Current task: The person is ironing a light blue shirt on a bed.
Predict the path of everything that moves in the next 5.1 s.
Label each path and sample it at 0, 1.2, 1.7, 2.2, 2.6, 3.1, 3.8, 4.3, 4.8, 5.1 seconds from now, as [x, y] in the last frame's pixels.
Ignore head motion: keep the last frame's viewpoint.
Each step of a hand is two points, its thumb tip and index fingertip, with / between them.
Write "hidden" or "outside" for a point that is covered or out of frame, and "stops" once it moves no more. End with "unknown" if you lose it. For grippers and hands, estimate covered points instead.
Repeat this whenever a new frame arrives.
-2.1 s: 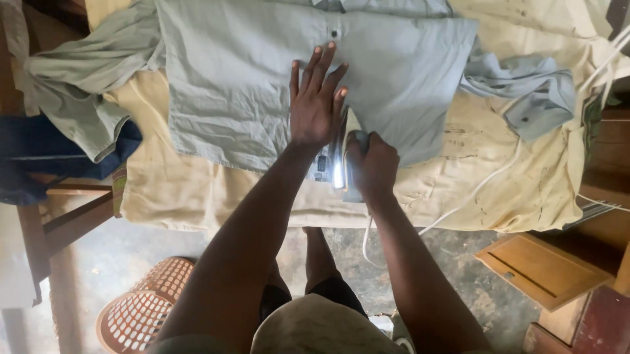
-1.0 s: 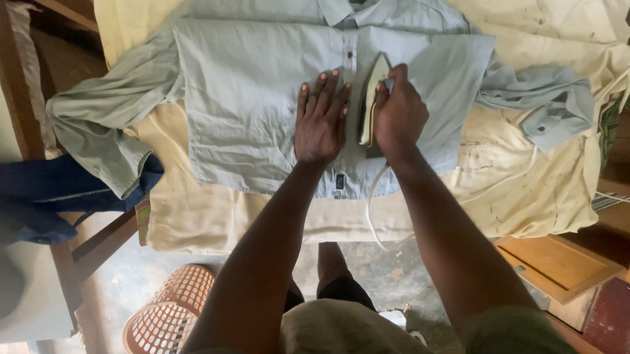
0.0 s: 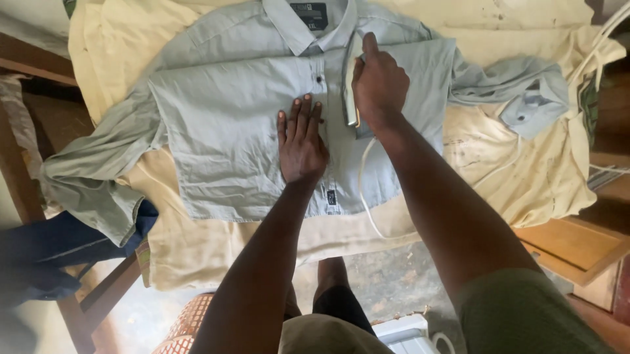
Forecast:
blue and white corded iron: [360, 86] [420, 161] [427, 81] [430, 155] [407, 163] [364, 174] [356, 188] [315, 202] [280, 145] [282, 176]
left hand: [316, 133]/[316, 103] [336, 128]/[325, 103] [337, 129]/[327, 103] [334, 130]/[324, 105] [334, 132]/[323, 106] [319, 137]/[320, 110] [247, 198]/[244, 187] [248, 202]/[244, 188] [241, 205]/[237, 193] [234, 206]/[232, 195]
right hand: [359, 64]/[368, 51] [421, 148]/[429, 140] [428, 64]/[438, 55] [428, 143]/[438, 134] [404, 148]/[412, 136] [358, 160]/[365, 147] [352, 171]/[358, 162] [319, 184]/[321, 174] [277, 128]/[282, 115] [271, 158]/[275, 146]

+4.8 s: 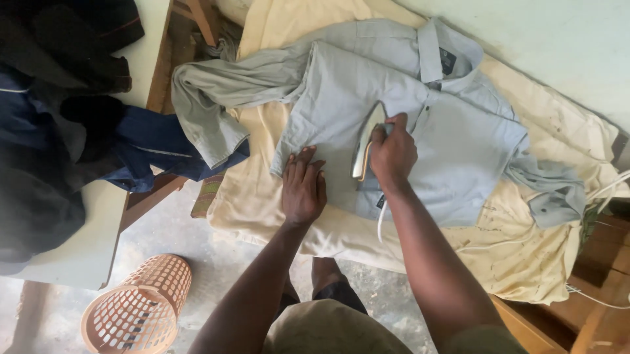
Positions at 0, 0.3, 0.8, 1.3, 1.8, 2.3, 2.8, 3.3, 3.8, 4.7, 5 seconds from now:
blue and white corded iron: [371, 145] [359, 169] [319, 142] [316, 141] [306, 160] [349, 180] [365, 192] [352, 222] [420, 173] [416, 205] [438, 187]
left hand: [320, 173]/[323, 161] [314, 171]/[317, 160] [276, 155]/[273, 145] [290, 159]/[277, 146] [282, 167]/[276, 157] [328, 150]/[326, 126] [341, 154]/[331, 120] [334, 148]/[332, 121] [336, 152]/[331, 123] stops
right hand: [379, 130]/[391, 123] [361, 150]/[371, 143] [313, 129]/[321, 121] [305, 127]/[314, 119] [299, 147]/[308, 139] [358, 162]/[367, 157] [375, 176]/[384, 171] [363, 206]/[372, 200] [432, 160]/[442, 157] [430, 188]/[441, 187] [451, 177]/[464, 176]

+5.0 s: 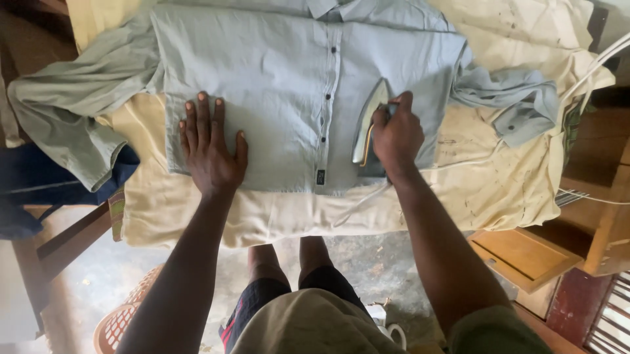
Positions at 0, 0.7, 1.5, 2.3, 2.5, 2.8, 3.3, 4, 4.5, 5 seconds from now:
blue and white corded iron: [375, 126] [403, 155] [362, 123] [364, 121] [364, 121] [364, 97] [348, 117] [355, 133] [357, 125] [354, 124]
left hand: [241, 130]/[219, 98] [241, 132]/[220, 100] [242, 131]/[220, 99] [242, 128]/[220, 96] [240, 128]/[218, 95] [239, 128]/[216, 96] [234, 128]/[211, 97] stops
right hand: [380, 111]/[394, 105] [414, 137]/[428, 132] [383, 103]/[395, 108] [427, 151]/[442, 154] [386, 120]/[402, 125] [370, 86]/[394, 81] [347, 98]/[361, 85] [349, 115]/[365, 105] [343, 124]/[359, 118] [335, 118]/[351, 115]

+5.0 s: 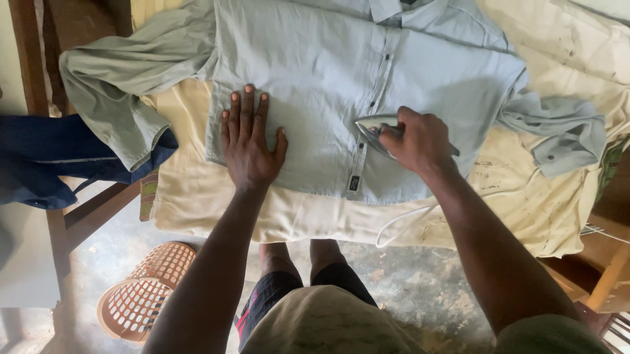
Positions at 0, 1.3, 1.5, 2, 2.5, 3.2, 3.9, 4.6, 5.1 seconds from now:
blue and white corded iron: [399, 137] [404, 135] [399, 134] [385, 173] [370, 173] [395, 196] [399, 162] [426, 160] [449, 161]
left hand: [280, 128]/[263, 93] [279, 129]/[263, 97] [279, 130]/[263, 97] [280, 130]/[265, 97] [278, 129]/[261, 96] [277, 128]/[261, 95] [278, 130]/[266, 95] [398, 162]/[404, 134] [398, 160]/[404, 129]
right hand: [384, 130]/[401, 129] [391, 129]/[409, 136] [386, 128]/[404, 135] [366, 183]/[383, 175] [350, 183]/[365, 177] [390, 181]/[409, 192] [403, 150]/[424, 144] [435, 150]/[462, 144] [473, 152]/[482, 147]

